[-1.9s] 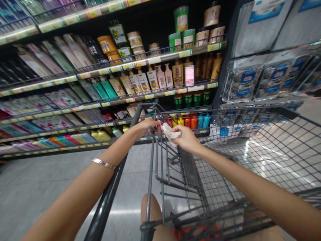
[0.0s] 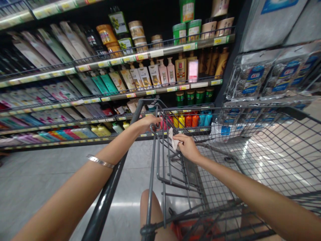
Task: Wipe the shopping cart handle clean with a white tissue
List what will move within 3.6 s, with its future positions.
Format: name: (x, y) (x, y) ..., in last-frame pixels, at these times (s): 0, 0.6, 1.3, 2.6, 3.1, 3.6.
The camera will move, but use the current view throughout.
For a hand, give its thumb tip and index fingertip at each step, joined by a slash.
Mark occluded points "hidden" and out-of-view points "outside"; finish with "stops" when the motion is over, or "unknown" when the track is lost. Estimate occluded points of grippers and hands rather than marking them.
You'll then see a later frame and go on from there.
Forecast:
white tissue: (174, 139) (183, 149) (170, 131) (180, 146) (170, 131) (173, 139)
right hand: (180, 143)/(170, 139) (186, 148)/(180, 146) (175, 133)/(167, 127) (185, 149)/(183, 150) (174, 136)/(168, 133) (178, 144)/(174, 145)

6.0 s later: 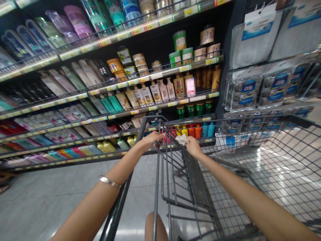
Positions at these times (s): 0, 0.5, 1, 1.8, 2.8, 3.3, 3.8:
white tissue: (182, 139) (172, 135) (181, 144) (170, 127) (175, 137) (187, 142) (185, 143)
grey metal shopping cart: (218, 179) (216, 178) (213, 175) (216, 176) (214, 174) (217, 175) (227, 180)
left hand: (168, 135)/(165, 143) (167, 135)/(165, 143) (166, 135)/(165, 141) (167, 135)/(164, 141) (169, 134)/(165, 140) (170, 134)/(167, 140) (160, 123)/(160, 126)
right hand: (186, 143)/(180, 141) (171, 135)/(167, 136) (181, 147)/(177, 146) (173, 132)/(167, 125) (175, 140)/(170, 135) (186, 148)/(180, 146) (190, 149)/(181, 151)

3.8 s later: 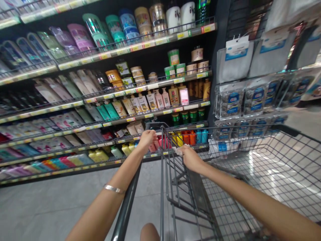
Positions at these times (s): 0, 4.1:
white tissue: (181, 150) (166, 219)
grey metal shopping cart: (218, 184) (197, 178)
left hand: (157, 131)/(157, 134) (147, 234)/(151, 236)
right hand: (185, 156)/(177, 157) (174, 221)/(162, 230)

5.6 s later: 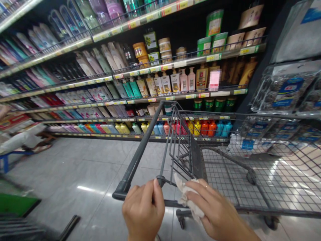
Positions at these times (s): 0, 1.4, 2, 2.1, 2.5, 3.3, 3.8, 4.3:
white tissue: (189, 196) (176, 188) (149, 195) (148, 193) (180, 186) (173, 182) (169, 173) (166, 168)
grey metal shopping cart: (218, 161) (191, 162) (183, 164) (182, 164) (183, 167) (184, 166) (176, 157) (170, 153)
left hand: (156, 183)/(158, 195) (118, 192)/(116, 212) (122, 191)/(120, 211) (122, 191)/(120, 211) (123, 189)/(121, 210) (124, 187)/(126, 204) (126, 181)/(129, 193) (127, 179)/(130, 190)
right hand: (206, 210)/(185, 197) (183, 198)/(173, 192) (159, 198)/(146, 196) (160, 197)/(148, 197) (192, 189)/(177, 187) (182, 190)/(168, 189) (179, 181)/(166, 179) (175, 175)/(163, 175)

